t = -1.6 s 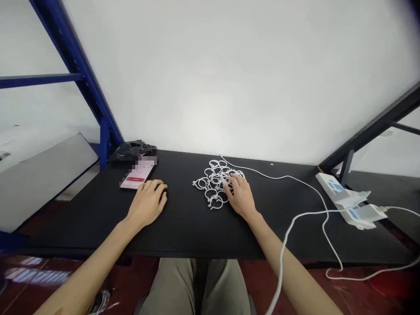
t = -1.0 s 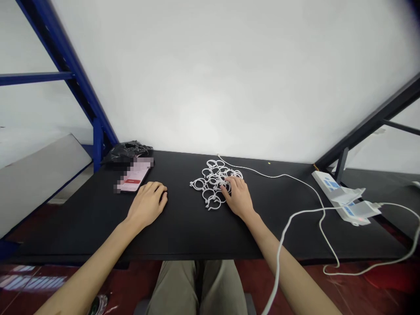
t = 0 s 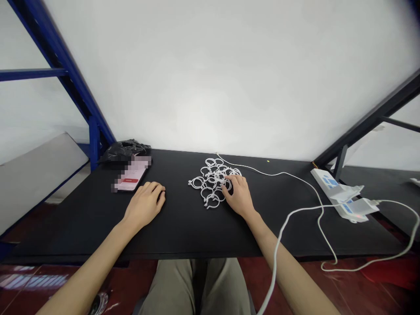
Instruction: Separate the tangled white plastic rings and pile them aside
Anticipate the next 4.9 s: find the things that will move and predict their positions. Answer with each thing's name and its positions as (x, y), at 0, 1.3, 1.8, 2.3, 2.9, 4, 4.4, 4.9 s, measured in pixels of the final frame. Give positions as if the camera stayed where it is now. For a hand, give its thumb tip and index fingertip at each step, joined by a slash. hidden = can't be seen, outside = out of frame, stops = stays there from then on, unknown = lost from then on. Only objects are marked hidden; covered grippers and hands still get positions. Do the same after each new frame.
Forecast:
white plastic ring: (197, 182) (193, 178) (190, 181) (191, 181) (186, 174) (167, 162) stops
white plastic ring: hidden hidden (195, 182) (195, 182) (195, 182) (196, 172) (195, 179) (199, 186)
left hand: (163, 193)/(165, 191) (164, 191)/(165, 191) (191, 186)/(188, 170) (196, 185)/(195, 173) (191, 178)/(187, 167) (190, 174)/(189, 165) (197, 184)/(197, 172) (200, 191)/(202, 180)
right hand: (224, 186)/(224, 178) (201, 180)/(196, 178) (200, 180)/(194, 179) (200, 179)/(196, 177) (202, 178)/(200, 172) (200, 178)/(199, 180) (203, 182)/(197, 178) (202, 181)/(201, 186)

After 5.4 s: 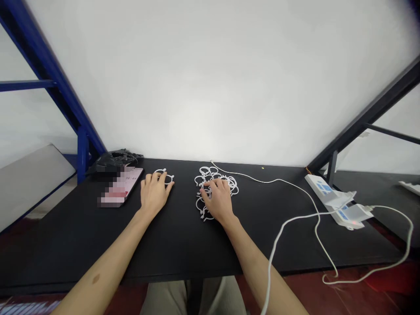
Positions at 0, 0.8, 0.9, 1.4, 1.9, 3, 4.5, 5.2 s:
white plastic ring: (168, 179) (158, 181) stops
white plastic ring: hidden (195, 192) (194, 190) (187, 190) (190, 192) (186, 191) (154, 177) (154, 177)
white plastic ring: (201, 204) (201, 204) (201, 204) (201, 204) (201, 204) (201, 204) (192, 190) (186, 195)
left hand: (171, 181)/(167, 173) (191, 194)/(193, 188) (189, 191)/(193, 185) (190, 192)/(191, 182) (190, 196)/(195, 182) (190, 194)/(187, 182) (191, 194)/(190, 194) (188, 190)/(193, 188)
right hand: (203, 189)/(204, 184) (201, 187)/(200, 188) (199, 188)/(199, 189) (192, 194)/(193, 195) (192, 195)/(189, 189) (195, 191)/(196, 186) (202, 184)/(199, 186) (194, 192)/(194, 193)

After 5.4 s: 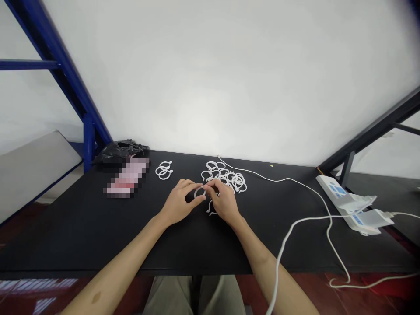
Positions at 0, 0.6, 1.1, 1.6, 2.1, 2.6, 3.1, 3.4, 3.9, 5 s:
white plastic ring: (200, 193) (175, 172) (171, 168) (171, 168) (171, 168) (171, 168) (171, 168) (171, 168) hidden hidden
white plastic ring: hidden (207, 176) (206, 175) (199, 182) (203, 181) (202, 178) (202, 184) (199, 181) (172, 173) (171, 175)
left hand: (204, 195)/(204, 188) (177, 175)/(175, 163) (177, 176)/(182, 164) (200, 187)/(202, 172) (205, 191)/(206, 185) (205, 191)/(206, 179) (204, 190)/(206, 179) (199, 185)/(200, 177) (174, 176)/(170, 163) (199, 176)/(203, 172)
right hand: (206, 185)/(205, 190) (211, 182)/(211, 180) (207, 182)/(206, 178) (204, 181)/(201, 181) (206, 179)/(202, 180) (204, 180)/(206, 183) (206, 179)/(205, 182) (206, 179)/(206, 176) (212, 185)/(214, 184) (202, 184)/(200, 178)

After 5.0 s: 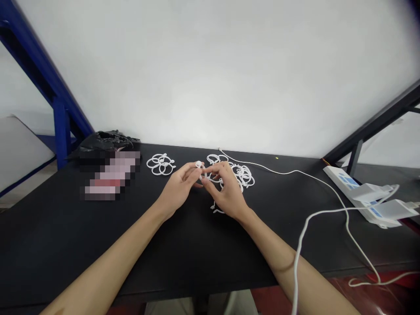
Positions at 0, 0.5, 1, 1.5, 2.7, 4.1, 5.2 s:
white plastic ring: (200, 169) (208, 183) (207, 182) (170, 166) (170, 166) hidden hidden
white plastic ring: hidden hidden hidden (213, 180) (203, 183) (174, 157) (170, 163)
left hand: (202, 169)/(205, 165) (211, 186)/(211, 178) (209, 183)/(209, 171) (175, 166)/(174, 154) (209, 191)/(205, 176) (176, 161)/(176, 155) (179, 170)/(168, 165)
right hand: (205, 178)/(202, 171) (208, 173)/(210, 177) (211, 169)/(211, 174) (213, 182)/(209, 178) (203, 178)/(206, 181) (214, 167)/(217, 159) (215, 169)/(213, 168)

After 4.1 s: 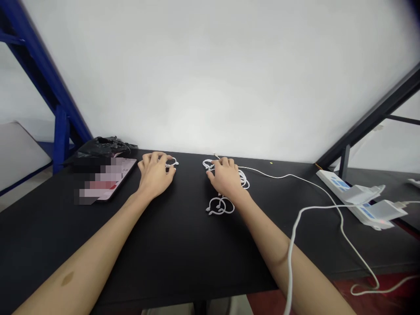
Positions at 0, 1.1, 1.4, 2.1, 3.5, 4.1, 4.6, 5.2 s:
white plastic ring: (208, 164) (204, 168) (204, 166) (193, 176) (163, 168) (165, 168) hidden hidden
left hand: (172, 165)/(172, 160) (175, 174)/(164, 170) (182, 174)/(175, 163) (193, 175)/(193, 173) (164, 170)/(160, 159) (165, 168)/(169, 157) (190, 182)/(191, 170) (199, 187)/(198, 175)
right hand: (209, 171)/(212, 164) (210, 173)/(208, 173) (211, 171)/(208, 170) (204, 179)/(194, 172) (193, 190)/(192, 180) (198, 184)/(196, 185) (196, 180)/(192, 169) (198, 176)/(195, 177)

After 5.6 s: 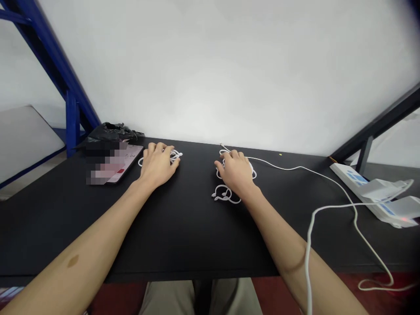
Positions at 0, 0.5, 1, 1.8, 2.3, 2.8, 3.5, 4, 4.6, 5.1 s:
white plastic ring: hidden (220, 173) (218, 168) (195, 169) (201, 167) (182, 163) hidden hidden hidden hidden
white plastic ring: (222, 192) (222, 192) (222, 192) (222, 192) (222, 192) (222, 192) (217, 196) (208, 167) (208, 172) (196, 166)
left hand: (178, 157)/(173, 148) (180, 160)/(177, 150) (186, 163)/(182, 154) (197, 161)/(197, 168) (205, 169)/(205, 163) (186, 166)/(186, 158) (199, 171)/(206, 165) (207, 164)/(213, 162) (211, 171)/(214, 161) (200, 172)/(200, 161)
right hand: (217, 161)/(222, 157) (217, 164)/(223, 162) (224, 160)/(223, 162) (200, 162)/(199, 160) (204, 159)/(203, 164) (210, 161)/(212, 162) (218, 191)/(216, 193) (215, 168)/(217, 170) (215, 168)/(211, 170) (217, 166)/(216, 160)

